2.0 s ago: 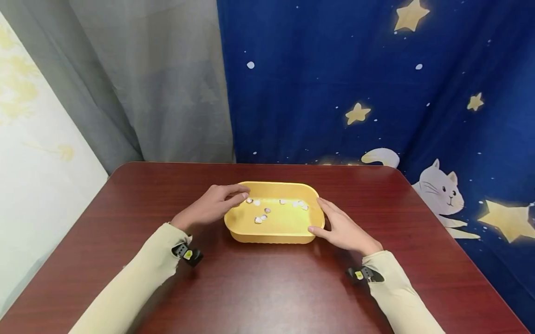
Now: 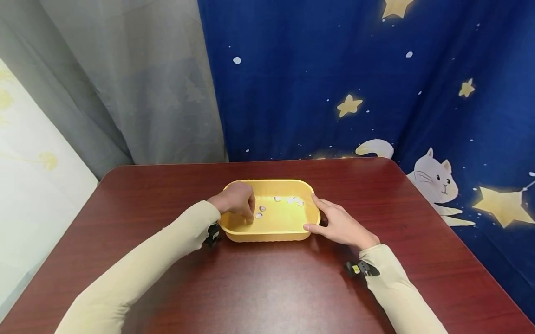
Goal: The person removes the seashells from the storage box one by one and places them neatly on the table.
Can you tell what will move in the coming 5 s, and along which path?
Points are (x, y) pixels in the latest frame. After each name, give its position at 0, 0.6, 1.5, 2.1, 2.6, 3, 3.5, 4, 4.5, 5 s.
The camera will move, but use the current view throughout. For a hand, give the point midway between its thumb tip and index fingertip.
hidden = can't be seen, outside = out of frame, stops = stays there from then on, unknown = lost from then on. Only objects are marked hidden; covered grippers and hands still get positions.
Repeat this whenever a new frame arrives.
white seashell: hidden (236, 217) (232, 254) (230, 256) stops
left hand: (245, 218) (233, 220) (227, 258) (226, 261) (226, 262) (226, 258) (240, 211) (247, 208) (245, 204) (250, 199)
right hand: (304, 210) (302, 209) (298, 201) stops

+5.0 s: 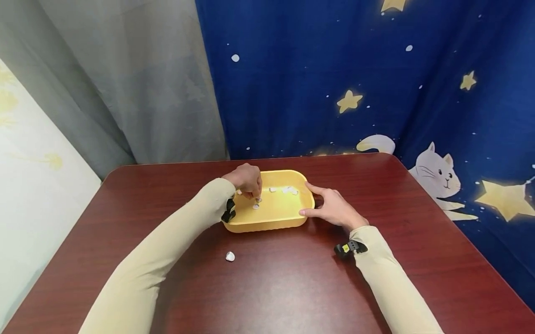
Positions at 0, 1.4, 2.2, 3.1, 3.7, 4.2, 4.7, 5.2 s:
purple-gray seashell: (259, 200) (258, 200) (243, 211) (241, 251) stops
left hand: (251, 197) (254, 196) (237, 214) (236, 249) (238, 248) (247, 212) (251, 202) (251, 205)

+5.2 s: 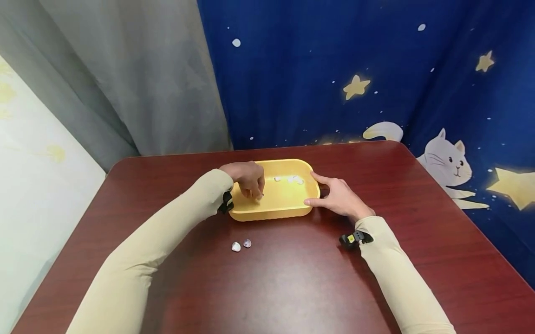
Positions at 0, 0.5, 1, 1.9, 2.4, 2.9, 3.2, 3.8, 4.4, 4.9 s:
pinkish-white seashell: (260, 197) (260, 195) (259, 189) (255, 179) (250, 205) (248, 238) (249, 242) (255, 239) stops
left hand: (255, 197) (259, 194) (257, 197) (252, 182) (246, 209) (244, 240) (245, 243) (251, 239) stops

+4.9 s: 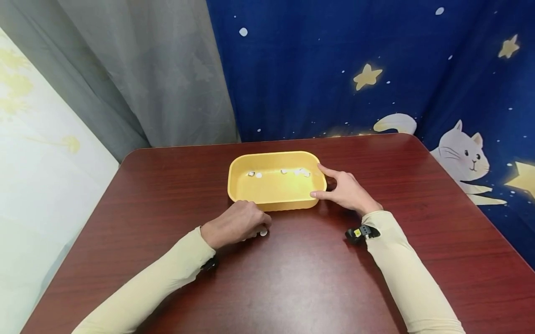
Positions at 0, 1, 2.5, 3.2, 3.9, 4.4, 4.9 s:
white seashell with dark edge: (252, 173) (252, 173) hidden hidden hidden hidden (272, 175)
left hand: (259, 232) (258, 169) (252, 170) (257, 173) (255, 177) (255, 178) (270, 177)

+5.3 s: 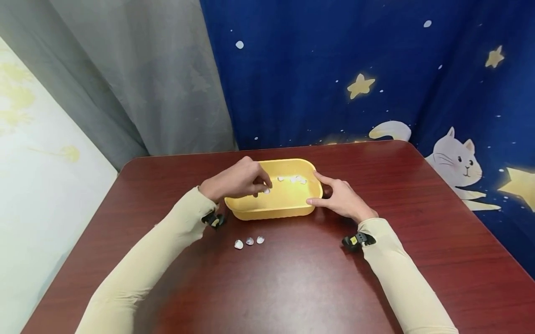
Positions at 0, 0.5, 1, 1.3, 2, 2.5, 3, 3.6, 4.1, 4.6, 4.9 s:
white seashell with dark edge: (267, 190) (265, 214) (264, 237) (269, 242) stops
left hand: (264, 191) (260, 215) (261, 237) (265, 241) (265, 238) (265, 236) (266, 238) (263, 200) (258, 177) (255, 183) (255, 187)

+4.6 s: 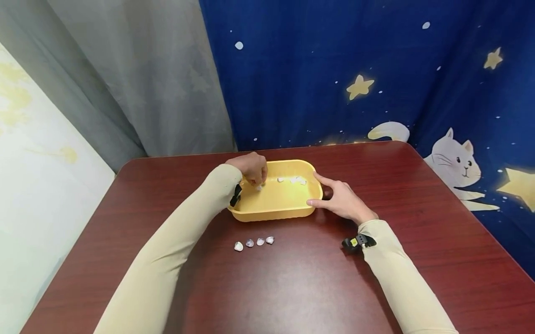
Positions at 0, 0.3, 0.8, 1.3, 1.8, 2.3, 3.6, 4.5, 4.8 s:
white seashell: (258, 188) (258, 188) hidden hidden hidden (260, 189) (271, 205) (277, 233) (280, 236)
left hand: (255, 184) (255, 188) (255, 186) (256, 186) (256, 190) (256, 189) (269, 210) (272, 238) (274, 240)

